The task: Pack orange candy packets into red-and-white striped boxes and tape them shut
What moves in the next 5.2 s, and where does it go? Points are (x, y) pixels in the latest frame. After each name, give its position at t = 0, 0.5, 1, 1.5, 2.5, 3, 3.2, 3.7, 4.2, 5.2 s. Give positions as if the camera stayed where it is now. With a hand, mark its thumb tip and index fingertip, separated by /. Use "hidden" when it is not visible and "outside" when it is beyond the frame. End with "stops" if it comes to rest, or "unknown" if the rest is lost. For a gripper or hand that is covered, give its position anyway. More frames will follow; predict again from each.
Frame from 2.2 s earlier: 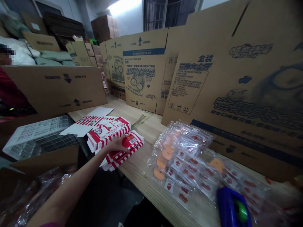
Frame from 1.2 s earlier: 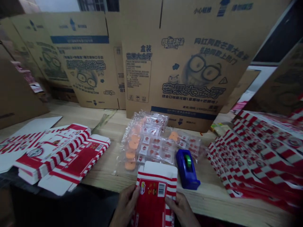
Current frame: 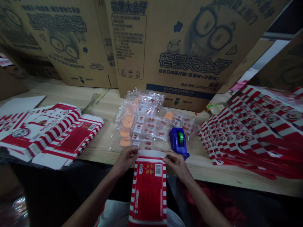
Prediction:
red-and-white striped box: (149, 188) (150, 193) (152, 191) (152, 193) (152, 189) (153, 193) (153, 197) (157, 201) stops
left hand: (141, 155)/(141, 154) (146, 153)/(141, 161) (146, 154)/(141, 163) (147, 157)/(147, 158) (148, 160)/(147, 160) (149, 160)/(148, 159) (152, 168)/(150, 165) (155, 175)/(155, 175) (153, 184)/(155, 183) (153, 180)/(152, 178)
right hand: (162, 159)/(160, 157) (162, 157)/(159, 156) (160, 153)/(167, 164) (161, 159)/(162, 159) (173, 161)/(173, 155) (178, 156)/(176, 152) (162, 166)/(161, 171) (164, 166)/(162, 171) (162, 177)/(157, 171) (165, 171)/(160, 169)

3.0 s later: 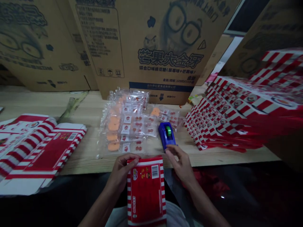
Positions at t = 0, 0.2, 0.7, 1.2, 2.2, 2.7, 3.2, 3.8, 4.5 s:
red-and-white striped box: (146, 192) (147, 195) (151, 198) (152, 201) (152, 200) (148, 190) (148, 186) (148, 185) (123, 188)
left hand: (139, 160)/(138, 160) (142, 167)/(141, 165) (146, 174)/(146, 173) (145, 183)/(146, 181) (145, 179)/(144, 177) (139, 160)/(140, 157) (142, 159)/(140, 159) (143, 158)/(140, 157) (140, 153)/(139, 152)
right hand: (166, 149)/(165, 146) (152, 163)/(152, 168) (154, 163)/(153, 167) (153, 173)/(148, 169) (155, 167)/(151, 166) (156, 160)/(151, 155) (172, 142)/(171, 145) (176, 151)/(175, 154) (157, 161)/(160, 166)

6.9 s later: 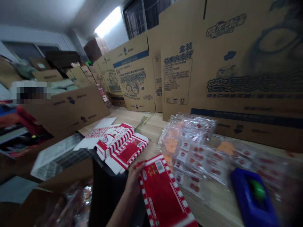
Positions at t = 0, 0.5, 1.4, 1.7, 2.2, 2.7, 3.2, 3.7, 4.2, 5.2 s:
red-and-white striped box: (163, 194) (164, 173) (148, 185) (151, 177) (158, 179) (160, 182) (164, 178) outside outside outside
orange candy packet: (189, 153) (189, 153) (188, 153) (189, 145) (200, 178) (197, 182) (191, 169) (202, 182) (198, 194) hidden
left hand: (147, 163)/(145, 162) (141, 167)/(139, 164) (150, 205)/(151, 171) (155, 196)/(153, 164) (160, 194)/(165, 165) (164, 198)/(167, 169) (174, 193)/(163, 162) (179, 208)/(167, 175) (182, 219)/(179, 185) (188, 209)/(188, 213)

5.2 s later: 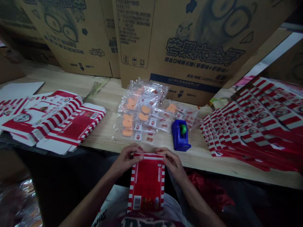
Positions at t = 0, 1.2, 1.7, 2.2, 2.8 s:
red-and-white striped box: (147, 183) (149, 184) (150, 181) (149, 180) (154, 183)
left hand: (144, 155)/(143, 157) (148, 157)/(150, 155) (148, 154)/(146, 154) (148, 155)/(146, 151) (155, 158)/(153, 154)
right hand: (162, 155)/(158, 156) (163, 159)/(160, 159) (187, 140)/(187, 143) unknown

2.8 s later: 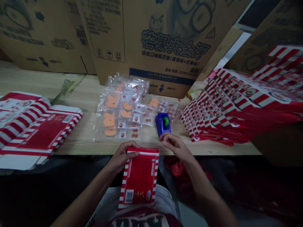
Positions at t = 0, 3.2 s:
red-and-white striped box: (44, 134) (136, 150)
left hand: (139, 154)/(137, 150) (126, 146)/(125, 149)
right hand: (163, 143)/(165, 146) (154, 144)/(150, 139)

